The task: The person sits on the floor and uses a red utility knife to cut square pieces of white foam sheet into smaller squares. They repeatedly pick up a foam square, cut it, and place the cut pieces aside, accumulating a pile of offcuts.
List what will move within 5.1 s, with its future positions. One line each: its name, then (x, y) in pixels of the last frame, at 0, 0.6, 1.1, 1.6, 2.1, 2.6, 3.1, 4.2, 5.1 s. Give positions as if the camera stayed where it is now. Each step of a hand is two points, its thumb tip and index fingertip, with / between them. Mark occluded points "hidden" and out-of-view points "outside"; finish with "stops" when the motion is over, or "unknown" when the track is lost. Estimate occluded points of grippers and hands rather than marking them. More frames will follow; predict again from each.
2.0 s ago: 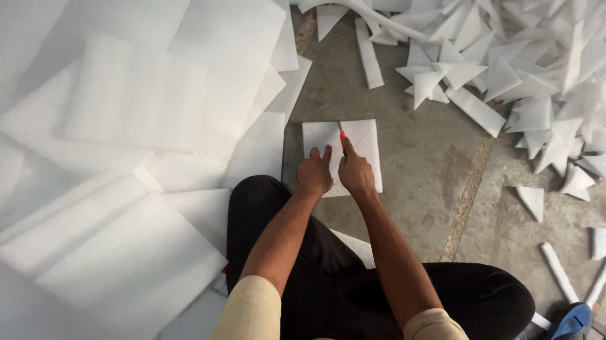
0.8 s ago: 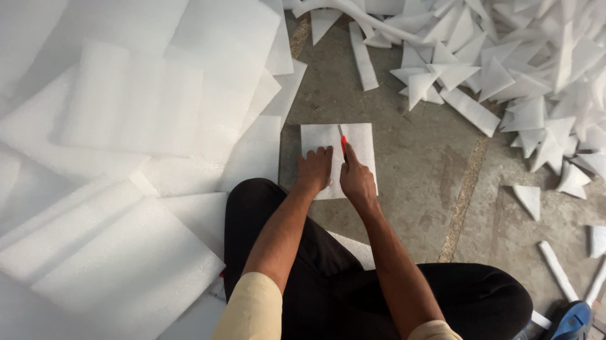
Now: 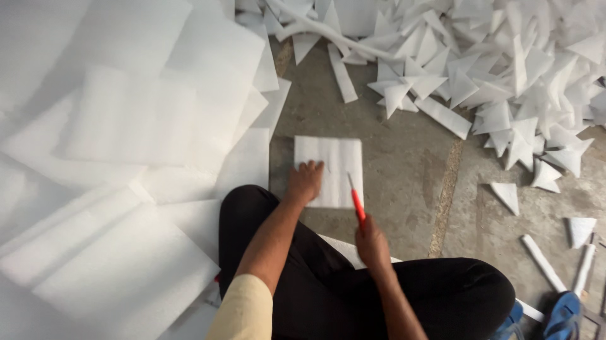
red utility knife: (357, 203) (376, 185) (360, 196) (352, 202) (402, 192) (422, 190) (384, 188) (360, 192) (346, 174)
white foam square: (329, 172) (346, 193) (334, 201) (338, 226) (324, 175) (369, 188) hidden hidden hidden
white foam square: (131, 117) (131, 117) (131, 117) (131, 117) (131, 117) (131, 117) (131, 117) (331, 179) (331, 176)
left hand: (314, 180)/(321, 161) (343, 182)/(334, 171) (330, 184)/(332, 174) (337, 226)/(338, 206) (320, 174)/(318, 167) (377, 177)/(390, 154) (218, 147)/(214, 107) (314, 182)/(316, 166) (316, 195)/(315, 162)
right hand: (359, 227)/(363, 216) (360, 195)/(357, 193) (342, 208)/(342, 206) (342, 222)/(356, 200) (380, 200)/(387, 206) (413, 188)/(400, 191) (370, 190)/(369, 191) (349, 209)/(356, 192) (337, 191)/(349, 169)

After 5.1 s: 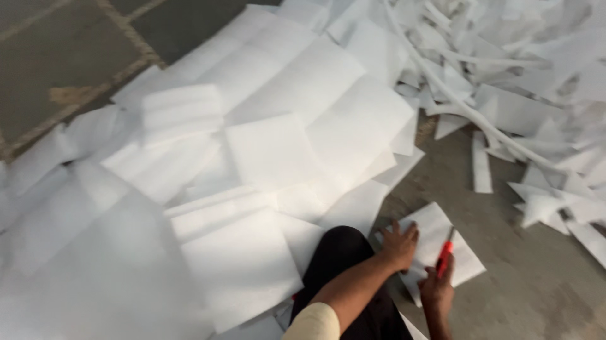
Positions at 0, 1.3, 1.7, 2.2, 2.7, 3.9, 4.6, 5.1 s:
red utility knife: (444, 257) (432, 238) (426, 331) (437, 262) (443, 212) (442, 238) (428, 332) (439, 269)
left hand: (403, 265)/(413, 231) (401, 263)/(418, 220) (404, 267)/(412, 234) (411, 270)/(420, 231) (414, 270)/(420, 231) (413, 274)/(420, 235) (412, 269)/(415, 243) (413, 271)/(425, 238)
right hand: (428, 270)/(449, 254) (432, 255)/(436, 235) outside/(432, 331) (433, 286)/(444, 264) (438, 232)/(446, 211) (436, 260)/(448, 239) outside/(433, 333) (436, 293)/(448, 271)

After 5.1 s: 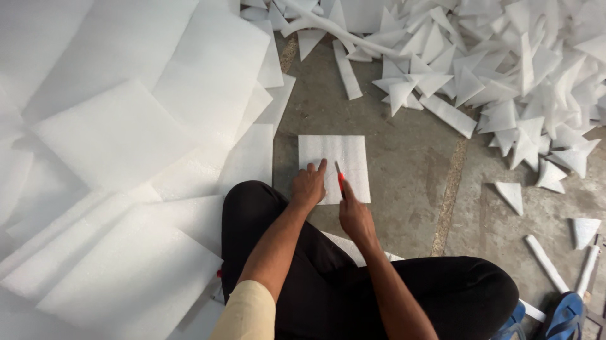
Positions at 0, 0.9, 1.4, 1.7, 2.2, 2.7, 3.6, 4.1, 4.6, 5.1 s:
red utility knife: (341, 180) (341, 203) (371, 174) (368, 182) (363, 196) (348, 213) (400, 187) (423, 185) (396, 183) (396, 183)
white foam square: (333, 169) (334, 166) (342, 185) (333, 182) (335, 193) (325, 189) (344, 187) (416, 125) hidden hidden
white foam square: (114, 138) (114, 138) (114, 138) (114, 138) (114, 138) (114, 138) (114, 138) (114, 138) (114, 138) (292, 115)
left hand: (323, 190)/(324, 158) (323, 188)/(323, 154) (316, 191)/(319, 173) (320, 188)/(307, 175) (334, 188)/(327, 186) (322, 180)/(324, 175) (335, 178)/(338, 170) (405, 117)/(433, 90) (226, 165)/(211, 119) (298, 149)/(308, 131)
right hand: (344, 201)/(348, 178) (348, 226)/(346, 204) (368, 182)/(371, 180) unknown

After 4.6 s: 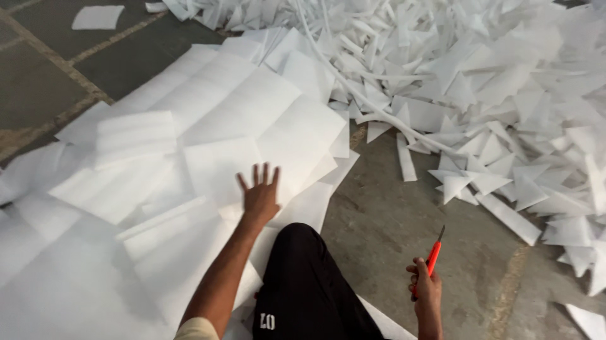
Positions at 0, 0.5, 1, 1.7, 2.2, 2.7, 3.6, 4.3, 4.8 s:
red utility knife: (433, 259) (432, 258) (390, 252) (371, 197) (377, 262) (382, 276) (378, 213) (379, 250) (376, 212)
white foam square: (225, 172) (340, 171) (370, 233) (371, 225) stops
left hand: (279, 205)/(278, 167) (340, 203)/(351, 189) (350, 251)/(358, 228) (357, 236)/(360, 213) (357, 240)/(361, 215) (362, 249)/(363, 230) (360, 252)/(361, 217) (364, 251)/(358, 223) (362, 251)/(363, 217)
right hand: (421, 261)/(415, 262) (416, 264)/(421, 257) (382, 267)/(396, 249) (372, 217)/(376, 197) (382, 282)/(382, 260) (386, 300)/(389, 274) (383, 229)/(383, 214) (382, 271)/(386, 251) (376, 229)/(381, 211)

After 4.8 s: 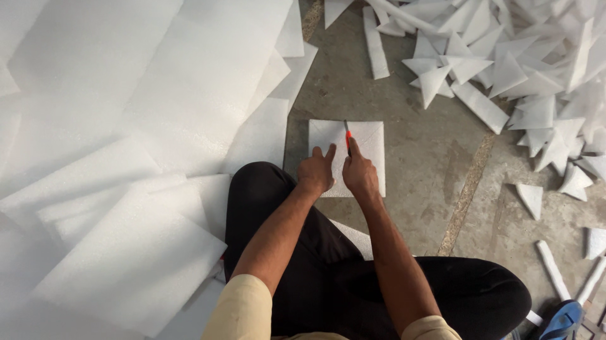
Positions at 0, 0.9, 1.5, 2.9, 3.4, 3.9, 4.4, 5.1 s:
red utility knife: (348, 138) (354, 217) (347, 137) (396, 192) (382, 193) (377, 201) (383, 197) (381, 198)
white foam square: (347, 159) (345, 163) (342, 157) (353, 190) (356, 194) (349, 186) (356, 193) (356, 210)
left hand: (332, 182)/(332, 144) (329, 180)/(329, 170) (333, 180)/(334, 145) (339, 180)/(325, 154) (366, 193)/(361, 172) (350, 185)/(349, 169) (356, 181)/(356, 178) (352, 212)/(349, 196)
right hand: (348, 159)/(354, 136) (358, 243)/(362, 218) (347, 159)/(353, 137) (382, 202)/(382, 203) (371, 198)/(364, 188) (363, 208)/(358, 209) (362, 200)/(360, 199) (357, 204)/(374, 186)

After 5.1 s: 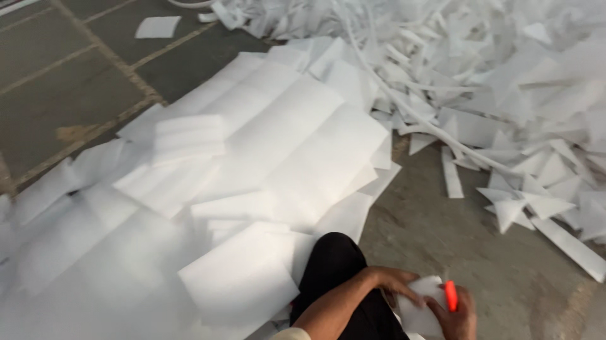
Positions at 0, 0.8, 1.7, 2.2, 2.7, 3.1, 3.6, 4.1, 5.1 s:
red utility knife: (451, 296) (466, 284) (488, 298) (466, 292) (481, 302) (419, 259) (412, 212) (410, 209) (424, 270)
white foam square: (423, 304) (436, 303) hidden hidden hidden hidden hidden hidden hidden
white foam square: (239, 279) (239, 279) (239, 279) (276, 274) (402, 248) (406, 244) (410, 247) (411, 245) (419, 246)
left hand: (419, 303)/(418, 291) (440, 316)/(453, 283) (367, 223)/(363, 185) (295, 242)/(287, 224) (414, 290)/(429, 271) (395, 271)/(400, 235) (396, 270)/(397, 226) (397, 270)/(399, 224) (398, 255)/(406, 232)
right hand: (425, 297)/(443, 282) (460, 273)/(461, 276) (471, 292)/(465, 297) (448, 295)/(449, 293) (464, 311)/(467, 304) (418, 282)/(429, 260) (413, 233)/(417, 214) (412, 226)/(416, 208) (424, 291)/(430, 269)

